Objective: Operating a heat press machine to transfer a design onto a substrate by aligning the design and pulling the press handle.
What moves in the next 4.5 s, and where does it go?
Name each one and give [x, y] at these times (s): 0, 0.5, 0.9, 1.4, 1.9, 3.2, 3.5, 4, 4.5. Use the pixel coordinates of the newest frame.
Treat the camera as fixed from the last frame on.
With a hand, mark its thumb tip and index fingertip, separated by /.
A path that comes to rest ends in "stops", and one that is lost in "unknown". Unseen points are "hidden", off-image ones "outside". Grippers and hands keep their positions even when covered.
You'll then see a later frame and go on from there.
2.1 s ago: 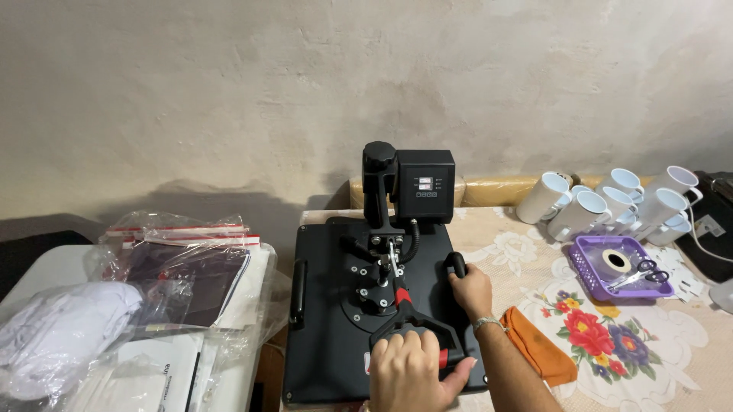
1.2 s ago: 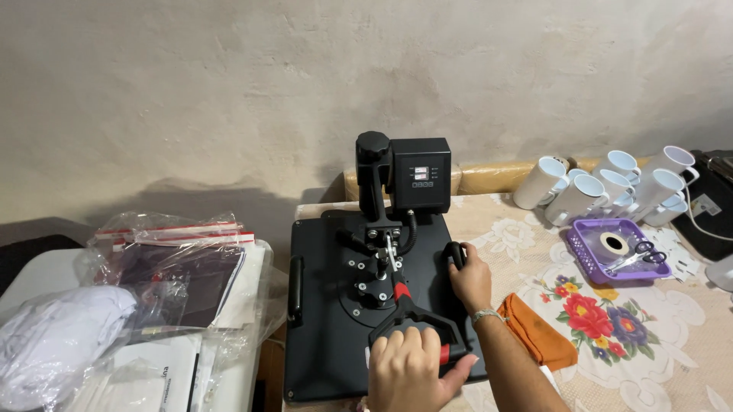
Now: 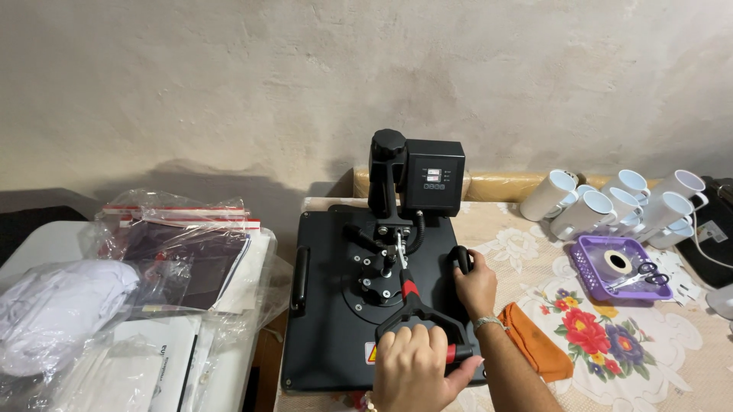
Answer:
left hand: [480, 355]/[433, 354] [480, 354]/[432, 356] [482, 356]/[432, 356] [488, 358]/[439, 358] [482, 361]/[432, 359] [311, 252]/[291, 241] [307, 263]/[295, 252] [309, 271]/[292, 263] [308, 273]/[293, 270]
right hand: [457, 266]/[467, 251] [458, 267]/[467, 252] [459, 269]/[482, 250] [462, 269]/[471, 257] [458, 268]/[486, 249] [456, 268]/[467, 257] stops

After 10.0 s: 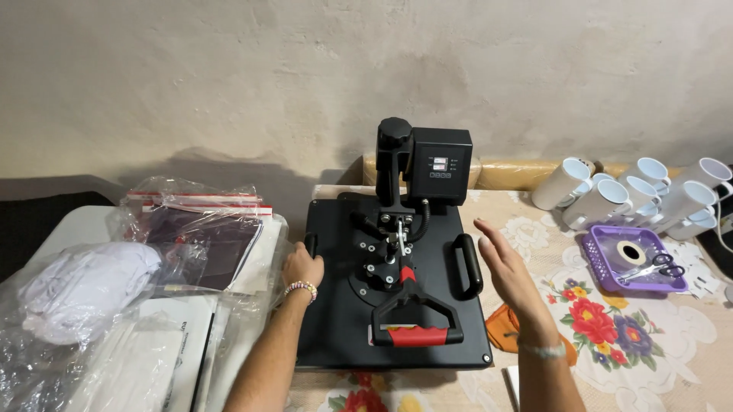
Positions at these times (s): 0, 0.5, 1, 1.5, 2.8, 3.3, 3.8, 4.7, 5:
right hand: [477, 237]/[473, 218] [392, 313]/[391, 284] [395, 318]/[387, 295] [399, 311]/[388, 302] [418, 312]/[398, 285] [400, 310]/[390, 286] [397, 314]/[386, 295] [414, 327]/[391, 293] [408, 328]/[390, 291]

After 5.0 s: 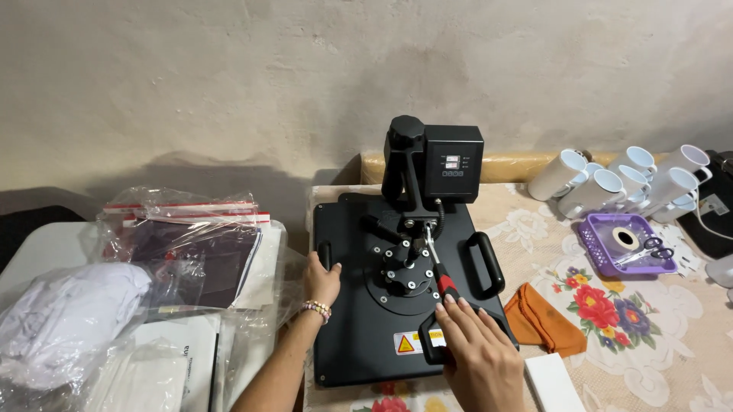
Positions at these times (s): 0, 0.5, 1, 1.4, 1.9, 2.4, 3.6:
black heat press with red-grip lever: [403, 256] [404, 253] [405, 247] [405, 247] [408, 250] [423, 254] [484, 203]
left hand: [338, 265]/[322, 257] [335, 267]/[318, 252] [334, 267]/[320, 253] [335, 261]/[317, 248] [329, 250]/[319, 245] [345, 259]/[343, 267] [473, 248]/[473, 253]
right hand: [457, 344]/[437, 306] [430, 352]/[430, 328] [457, 300]/[439, 297] [409, 99]/[428, 133] [384, 101]/[395, 105] [582, 289]/[576, 281] [638, 376]/[630, 371]

